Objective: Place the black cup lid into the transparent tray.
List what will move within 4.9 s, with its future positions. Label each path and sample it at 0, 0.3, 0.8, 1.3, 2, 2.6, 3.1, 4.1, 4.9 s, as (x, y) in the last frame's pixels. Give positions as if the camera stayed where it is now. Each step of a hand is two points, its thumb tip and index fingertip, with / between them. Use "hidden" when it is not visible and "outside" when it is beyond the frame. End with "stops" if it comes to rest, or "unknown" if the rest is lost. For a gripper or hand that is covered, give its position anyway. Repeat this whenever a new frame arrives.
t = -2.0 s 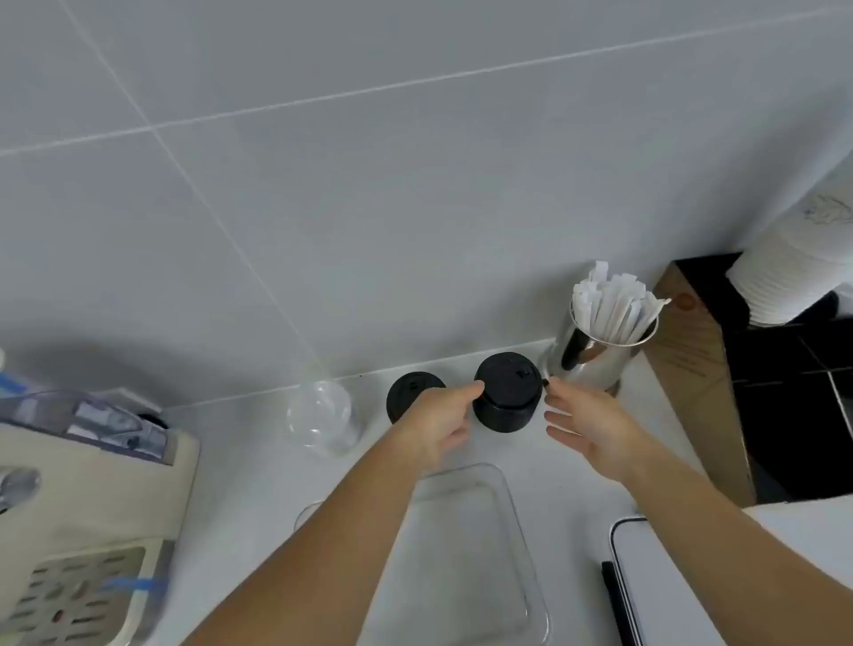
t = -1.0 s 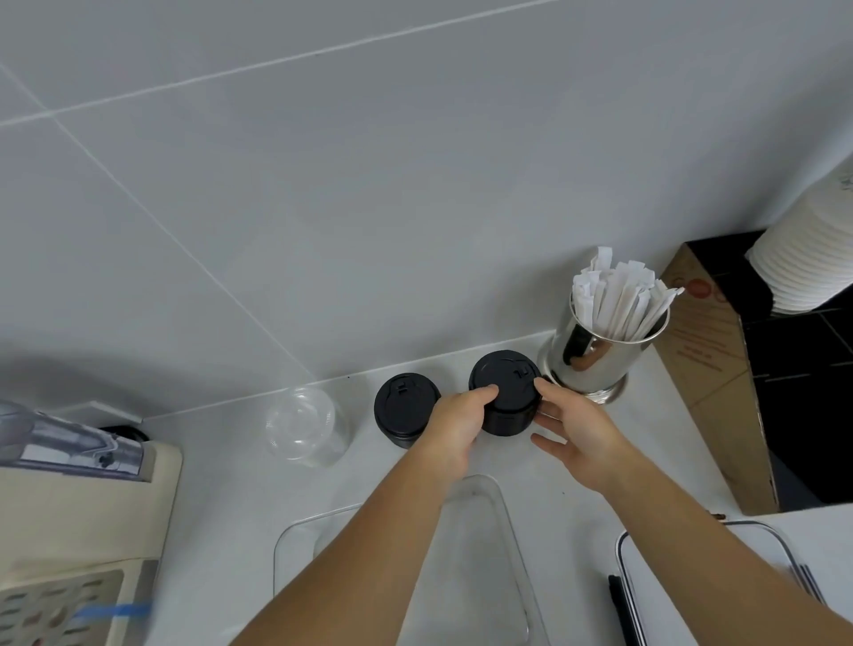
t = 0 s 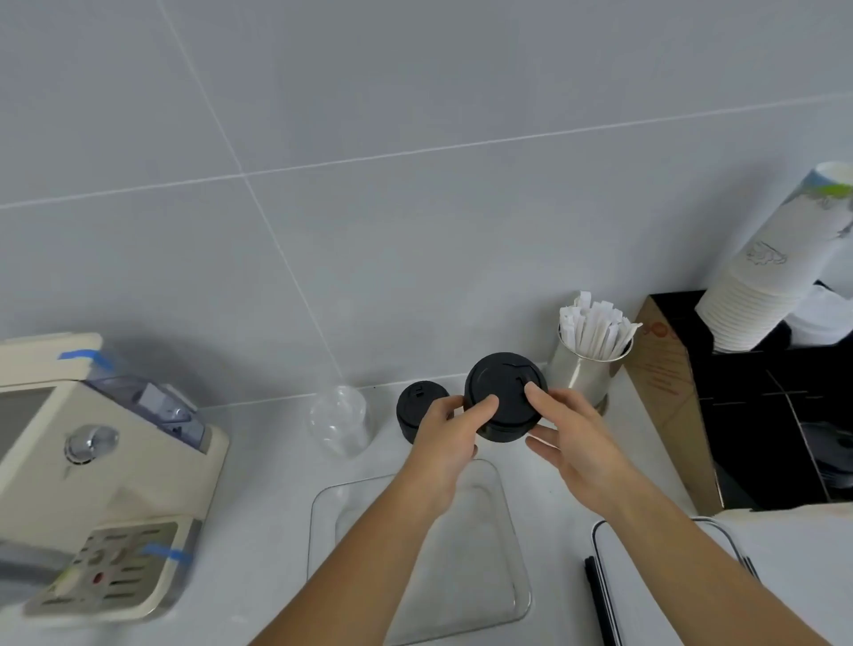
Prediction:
stack of black cup lids: (505, 397) (487, 423) (447, 473) (406, 515) (428, 530) (451, 520) (457, 519) (464, 513) (467, 516)
left hand: (500, 395)/(482, 396) (480, 430)/(453, 413) (439, 506)/(421, 462) (412, 541)/(360, 488) (406, 546)/(408, 520) (419, 532)/(442, 507) (424, 525)/(438, 533) (426, 513)/(443, 520) (369, 442)/(383, 447)
right hand: (522, 390)/(525, 394) (508, 421)/(507, 417) (471, 478)/(469, 463) (450, 567)/(435, 508) (453, 560)/(445, 524) (461, 535)/(455, 504) (490, 519)/(496, 476) (500, 513)/(490, 504) (464, 422)/(470, 405)

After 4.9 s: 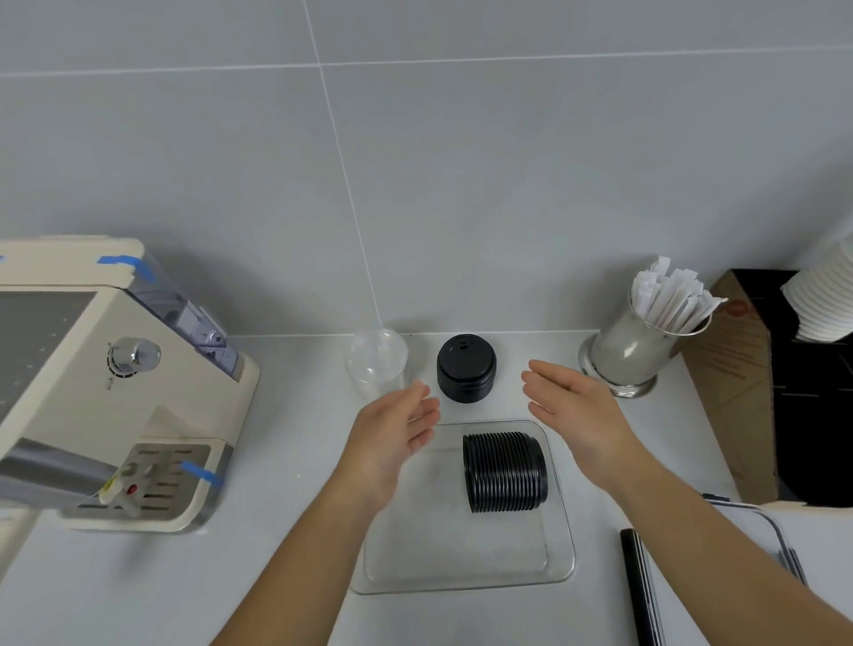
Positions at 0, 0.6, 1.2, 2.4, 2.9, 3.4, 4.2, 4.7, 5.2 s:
stack of black cup lids: (467, 369) (467, 369) (467, 365) (504, 353) (527, 387) (526, 444) (508, 524) (516, 528) (516, 530)
left hand: (422, 389)/(434, 396) (451, 353)/(441, 363) (453, 363)/(451, 369) (492, 393)/(481, 357) (526, 451)/(504, 386) (510, 507)/(500, 398) (490, 510)/(486, 491) (491, 518)/(504, 511) (493, 524)/(499, 512)
right hand: (524, 380)/(527, 364) (487, 347)/(497, 343) (485, 360)/(483, 362) (512, 370)/(528, 314) (536, 424)/(557, 330) (545, 495)/(553, 377) (539, 571)/(525, 479) (546, 570)/(533, 486) (528, 561)/(525, 490)

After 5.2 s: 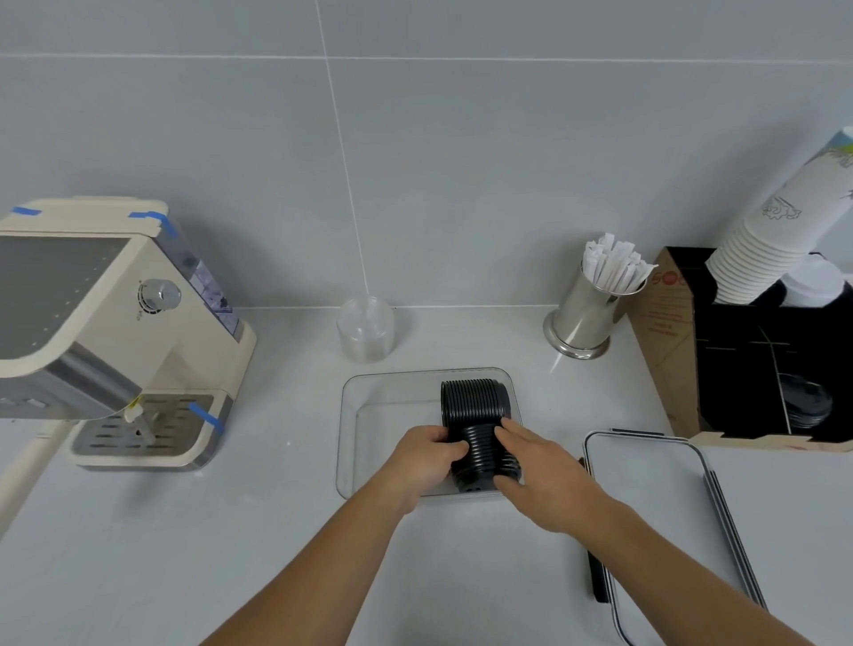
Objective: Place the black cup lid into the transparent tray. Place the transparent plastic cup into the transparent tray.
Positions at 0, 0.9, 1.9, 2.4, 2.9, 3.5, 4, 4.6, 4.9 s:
transparent plastic cup: (367, 329) (367, 329) (367, 329) (367, 329) (367, 329) (367, 327) (365, 327) (357, 315) (355, 316)
left hand: (465, 447)/(470, 441) (470, 444)/(472, 446) (323, 383)/(336, 382) (310, 367)/(320, 371) (346, 310)/(339, 331) (346, 322)/(354, 339) (343, 324)/(351, 336) (330, 314)/(335, 324) (327, 317)/(332, 325)
right hand: (493, 471)/(492, 419) (524, 441)/(514, 446) (484, 354)/(473, 356) (430, 323)/(424, 331) (383, 313)/(395, 311) (380, 317)/(380, 323) (375, 313)/(377, 322) (373, 302)/(371, 308) (376, 302)/(370, 308)

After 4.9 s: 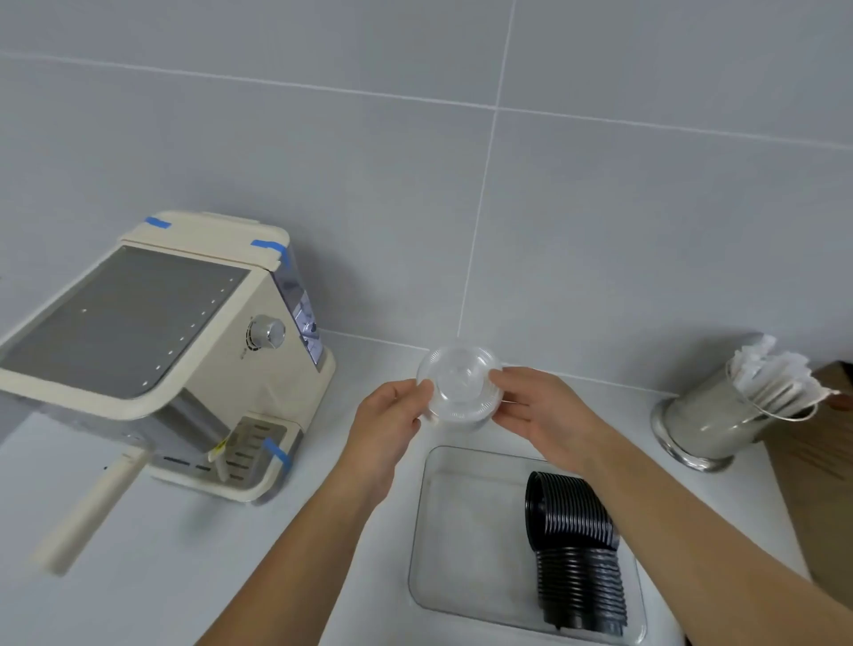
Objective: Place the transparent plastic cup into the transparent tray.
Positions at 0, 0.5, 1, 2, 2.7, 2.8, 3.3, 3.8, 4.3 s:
transparent plastic cup: (460, 386) (483, 477) (478, 539) (466, 521) (464, 518) (468, 520) (460, 522) (461, 504) (463, 501)
left hand: (431, 386)/(433, 392) (457, 487)/(444, 468) (463, 572)/(473, 561) (441, 500)/(449, 504) (439, 543)/(444, 546) (425, 554)/(433, 544) (425, 554)/(446, 529) stops
right hand: (489, 379)/(477, 380) (511, 462)/(500, 456) (493, 516)/(482, 503) (483, 495)/(468, 495) (482, 499)/(491, 461) (480, 511)/(498, 464) (474, 539)/(466, 505) (480, 517)/(466, 479) (462, 503)/(479, 510)

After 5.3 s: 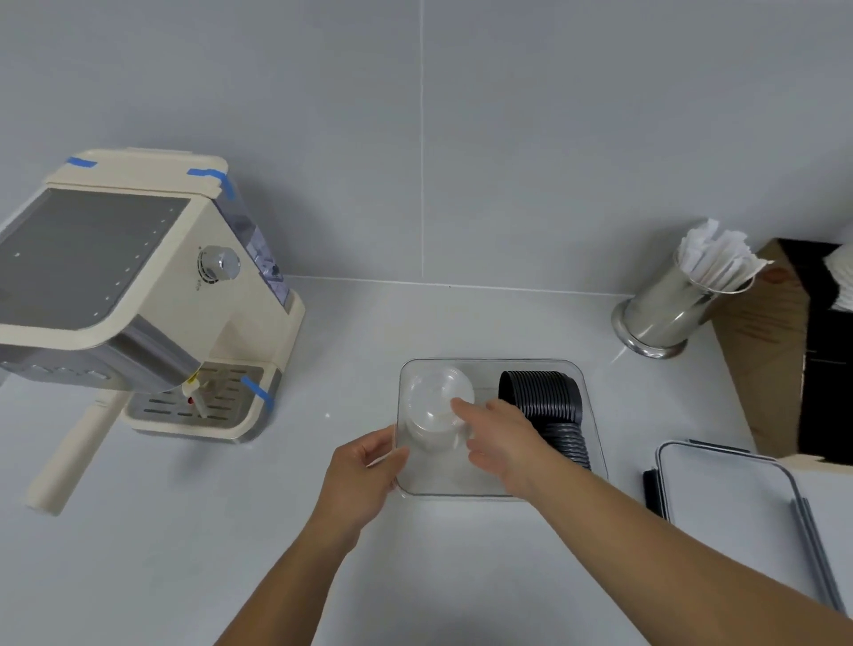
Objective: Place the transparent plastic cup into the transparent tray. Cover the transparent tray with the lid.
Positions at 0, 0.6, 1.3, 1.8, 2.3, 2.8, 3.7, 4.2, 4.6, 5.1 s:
left hand: (408, 448)/(418, 424) (400, 423)/(388, 403) (526, 415)/(532, 385) (531, 410)/(529, 376) (530, 399)/(521, 389) (535, 403)/(527, 383) (548, 423)/(551, 409) (609, 521)/(620, 522) (643, 539)/(646, 543) (714, 549)/(709, 551)
right hand: (449, 401)/(465, 416) (564, 420)/(558, 418) (557, 475)/(546, 423) (577, 475)/(562, 444) (564, 478)/(552, 441) (580, 472)/(567, 435) (647, 475)/(631, 446) (839, 529)/(800, 510) outside outside

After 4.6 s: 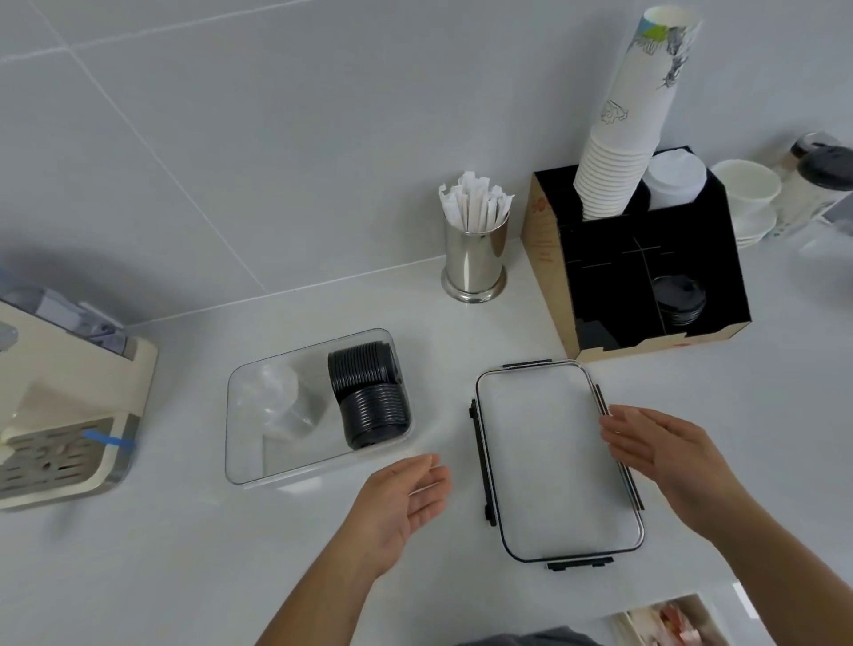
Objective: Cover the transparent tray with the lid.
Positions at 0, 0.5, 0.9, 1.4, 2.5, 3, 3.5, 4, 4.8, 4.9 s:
clear tray lid with black clips: (557, 461) (557, 461) (555, 460) (549, 458) (455, 374) (362, 350) (355, 319) (335, 323) (310, 323) (303, 323)
left hand: (430, 460)/(440, 463) (493, 449)/(491, 452) (506, 448)/(516, 448) (498, 458)/(511, 453) (366, 401)/(381, 397) (286, 382)/(310, 379) (264, 326)/(295, 333) (247, 320)/(269, 322) (187, 397)/(203, 360) (175, 399)/(184, 358)
right hand: (626, 413)/(607, 411) (627, 424)/(613, 431) (624, 425)/(606, 426) (620, 404)/(615, 421) (518, 340)/(506, 306) (378, 337)/(344, 277) (368, 312)/(321, 263) (377, 355)/(315, 345) (409, 309)/(414, 294) (401, 315)/(405, 288)

